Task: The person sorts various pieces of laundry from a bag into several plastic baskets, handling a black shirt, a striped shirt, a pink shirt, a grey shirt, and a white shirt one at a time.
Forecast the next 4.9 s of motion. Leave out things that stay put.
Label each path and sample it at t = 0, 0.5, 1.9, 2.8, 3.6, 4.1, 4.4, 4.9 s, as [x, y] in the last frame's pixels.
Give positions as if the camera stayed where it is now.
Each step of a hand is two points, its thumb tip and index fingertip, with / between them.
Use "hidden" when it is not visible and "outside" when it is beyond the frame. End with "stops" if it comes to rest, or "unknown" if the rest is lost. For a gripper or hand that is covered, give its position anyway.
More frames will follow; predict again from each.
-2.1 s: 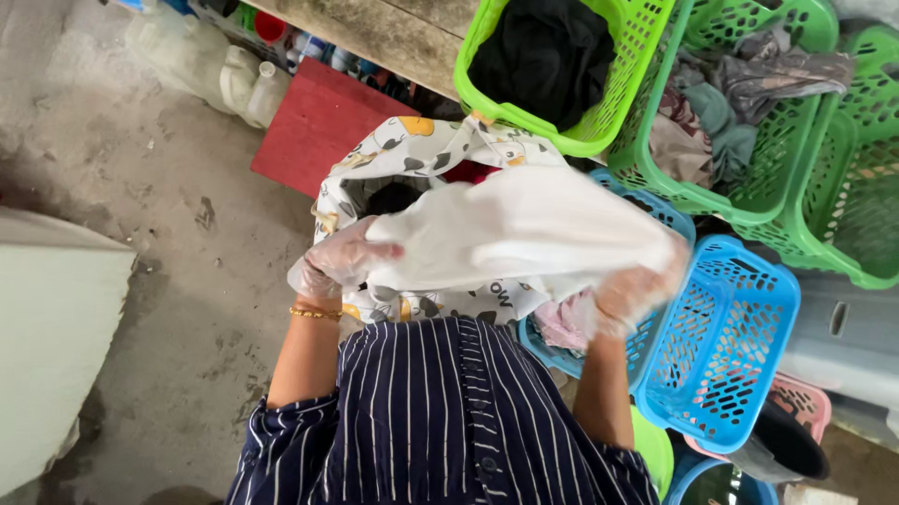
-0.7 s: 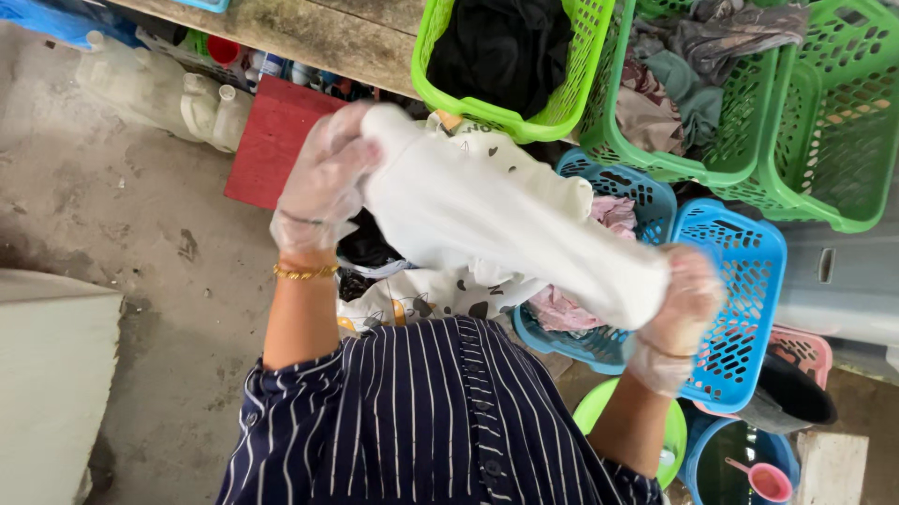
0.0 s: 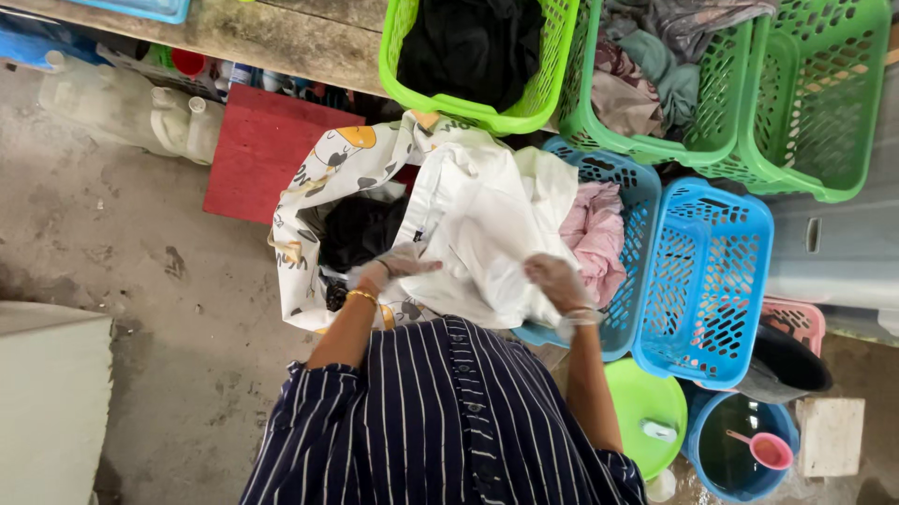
white garment: [485, 231] [488, 220] [445, 238] [454, 256] [449, 252] [468, 253] [432, 237] [444, 239]
left hand: [443, 265]/[426, 234] [440, 267]/[438, 256] [375, 217]/[381, 201] [426, 232]/[417, 230] [385, 227]/[379, 209] [445, 279]/[439, 253] [352, 186]/[352, 203] [417, 182]/[421, 182]
right hand: [529, 273]/[527, 269] [461, 253]/[460, 250] [502, 235]/[501, 212] [462, 235]/[453, 228] [481, 231]/[468, 216] [429, 247]/[432, 238] [487, 216]/[482, 211] [481, 246]/[483, 234]

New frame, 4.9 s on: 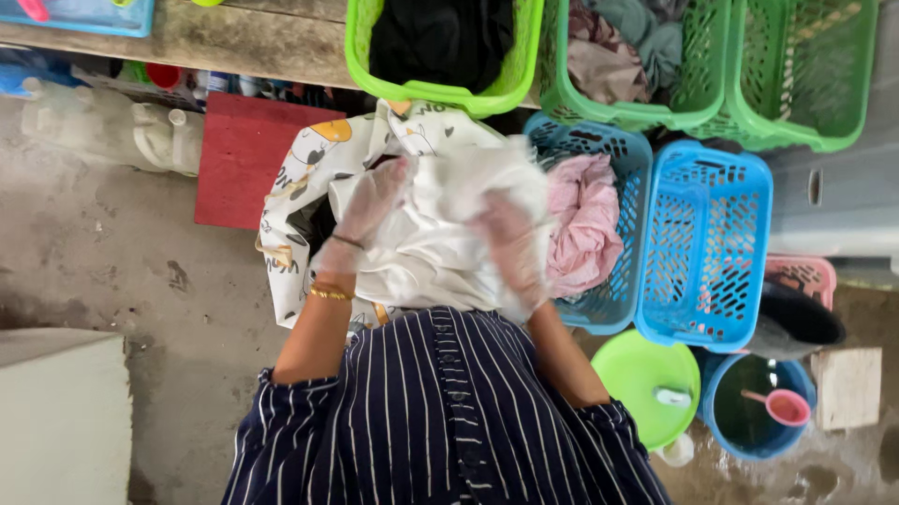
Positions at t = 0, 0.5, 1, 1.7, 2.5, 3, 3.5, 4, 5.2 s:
white garment: [438, 231] [427, 252] [398, 224] [425, 238] [437, 223] [453, 231] [424, 233] [425, 235] [463, 208]
left hand: [405, 176]/[411, 175] [389, 219]/[403, 209] [434, 205]/[437, 176] [418, 199]/[446, 165] [429, 191]/[428, 146] [428, 176]/[426, 134] [430, 210]/[433, 202] [469, 270]/[469, 224] [454, 188]/[472, 175]
right hand: [476, 235]/[477, 223] [479, 239]/[489, 226] [438, 255]/[434, 248] [462, 209]/[468, 172] [483, 212]/[484, 189] [552, 198]/[544, 191] [542, 237]/[535, 237] [543, 235]/[544, 239] [453, 277]/[483, 199]

